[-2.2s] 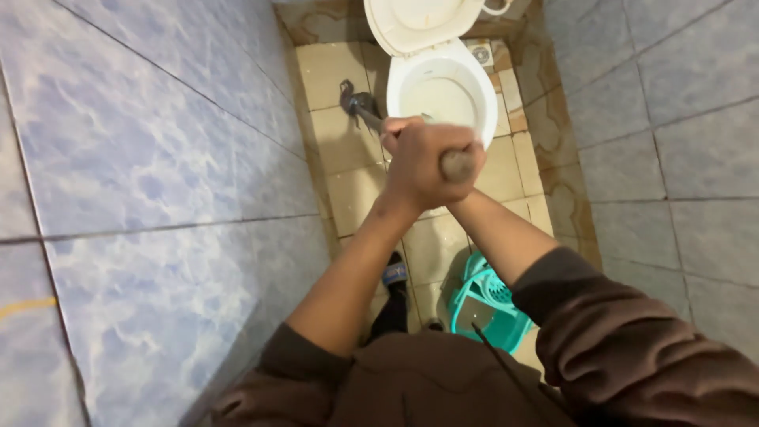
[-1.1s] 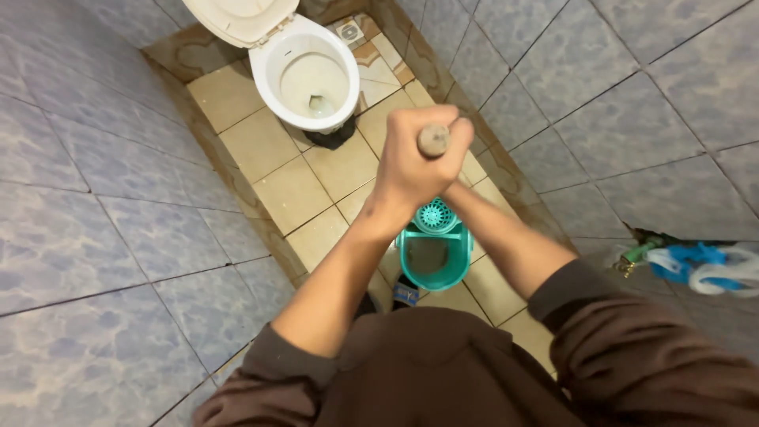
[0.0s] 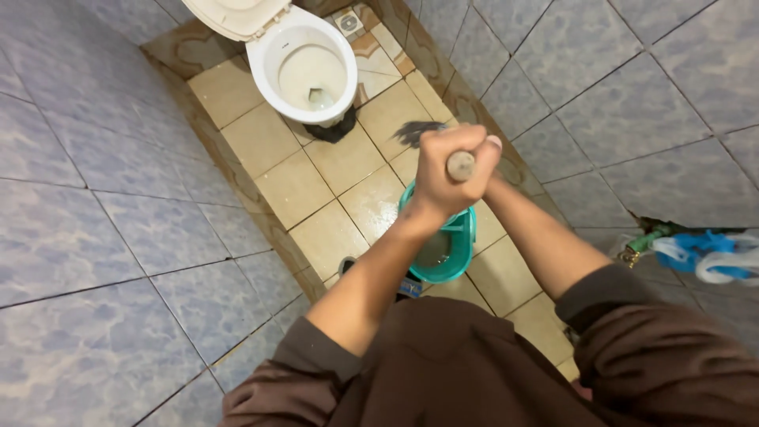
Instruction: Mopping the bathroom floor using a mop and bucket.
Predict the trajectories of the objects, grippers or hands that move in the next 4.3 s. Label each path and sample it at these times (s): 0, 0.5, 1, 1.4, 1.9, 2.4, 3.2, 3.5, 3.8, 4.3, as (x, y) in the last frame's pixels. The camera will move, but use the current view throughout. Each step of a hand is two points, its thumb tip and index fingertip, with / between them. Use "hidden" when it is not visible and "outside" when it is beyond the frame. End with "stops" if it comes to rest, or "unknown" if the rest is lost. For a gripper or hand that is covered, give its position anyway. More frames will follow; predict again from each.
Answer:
wooden-handled mop: (441, 149) (319, 122) (208, 64) (227, 66) (107, 38) (84, 14) outside outside outside outside
left hand: (494, 133)/(466, 156) (410, 99)/(396, 110) (264, 62)/(254, 50) (273, 26)/(265, 20) outside/(89, 21) outside outside outside outside outside
right hand: (443, 123)/(447, 136) (336, 87)/(338, 97) (228, 76)/(237, 78) (222, 75)/(230, 78) (134, 66)/(134, 66) (130, 68)/(138, 63) outside outside (62, 6)/outside (55, 9)/(61, 6)

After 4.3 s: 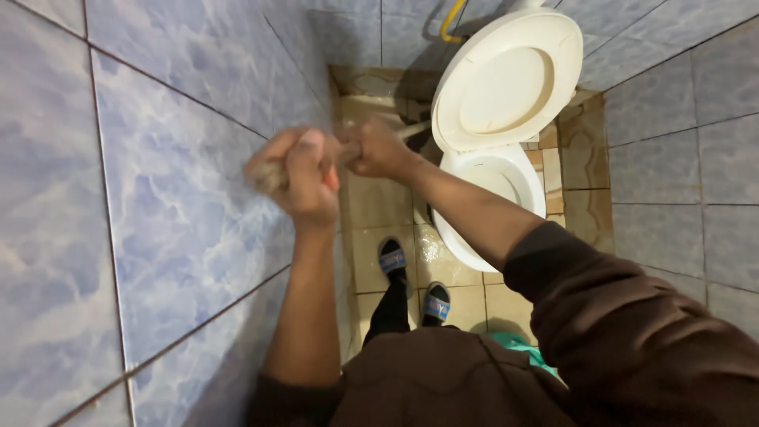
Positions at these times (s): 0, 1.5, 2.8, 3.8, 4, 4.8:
wooden-handled mop: (353, 151) (548, 379) outside outside outside outside
left hand: (311, 137)/(326, 166) outside outside outside outside outside
right hand: (343, 150)/(349, 149) (501, 321)/(490, 325) outside/(756, 271) (688, 114)/(685, 128) (691, 109)/(694, 129) (735, 158)/(718, 178)

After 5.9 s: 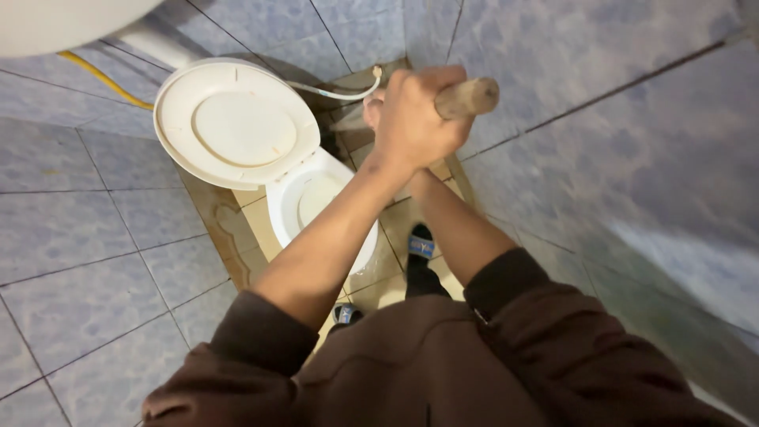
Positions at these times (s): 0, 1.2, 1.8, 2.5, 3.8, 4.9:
wooden-handled mop: (389, 113) (397, 143) (454, 159) (339, 124) (425, 231) (358, 251)
left hand: (464, 104)/(460, 102) (464, 155)/(471, 138) (565, 154)/(550, 156) (363, 91)/(357, 81) (485, 308)/(481, 307) (411, 308)/(393, 310)
right hand: (371, 111)/(376, 118) (379, 129)/(382, 131) (426, 134)/(427, 135) (327, 108)/(316, 108) (426, 208)/(435, 201) (352, 236)/(358, 230)

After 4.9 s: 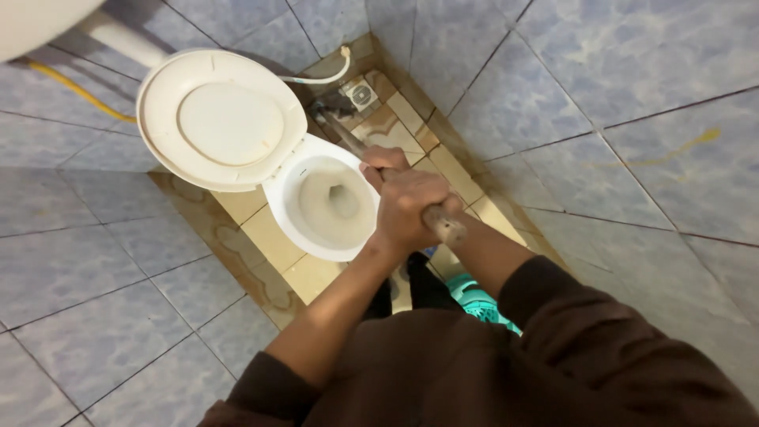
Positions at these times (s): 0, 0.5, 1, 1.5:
wooden-handled mop: (382, 170) (465, 154) (481, 186) (508, 313)
left hand: (453, 199)/(435, 206) (540, 206)/(532, 201) (567, 262)/(553, 236) outside
right hand: (369, 170)/(375, 160) (448, 157)/(457, 148) (481, 183)/(488, 174) (511, 275)/(508, 299)

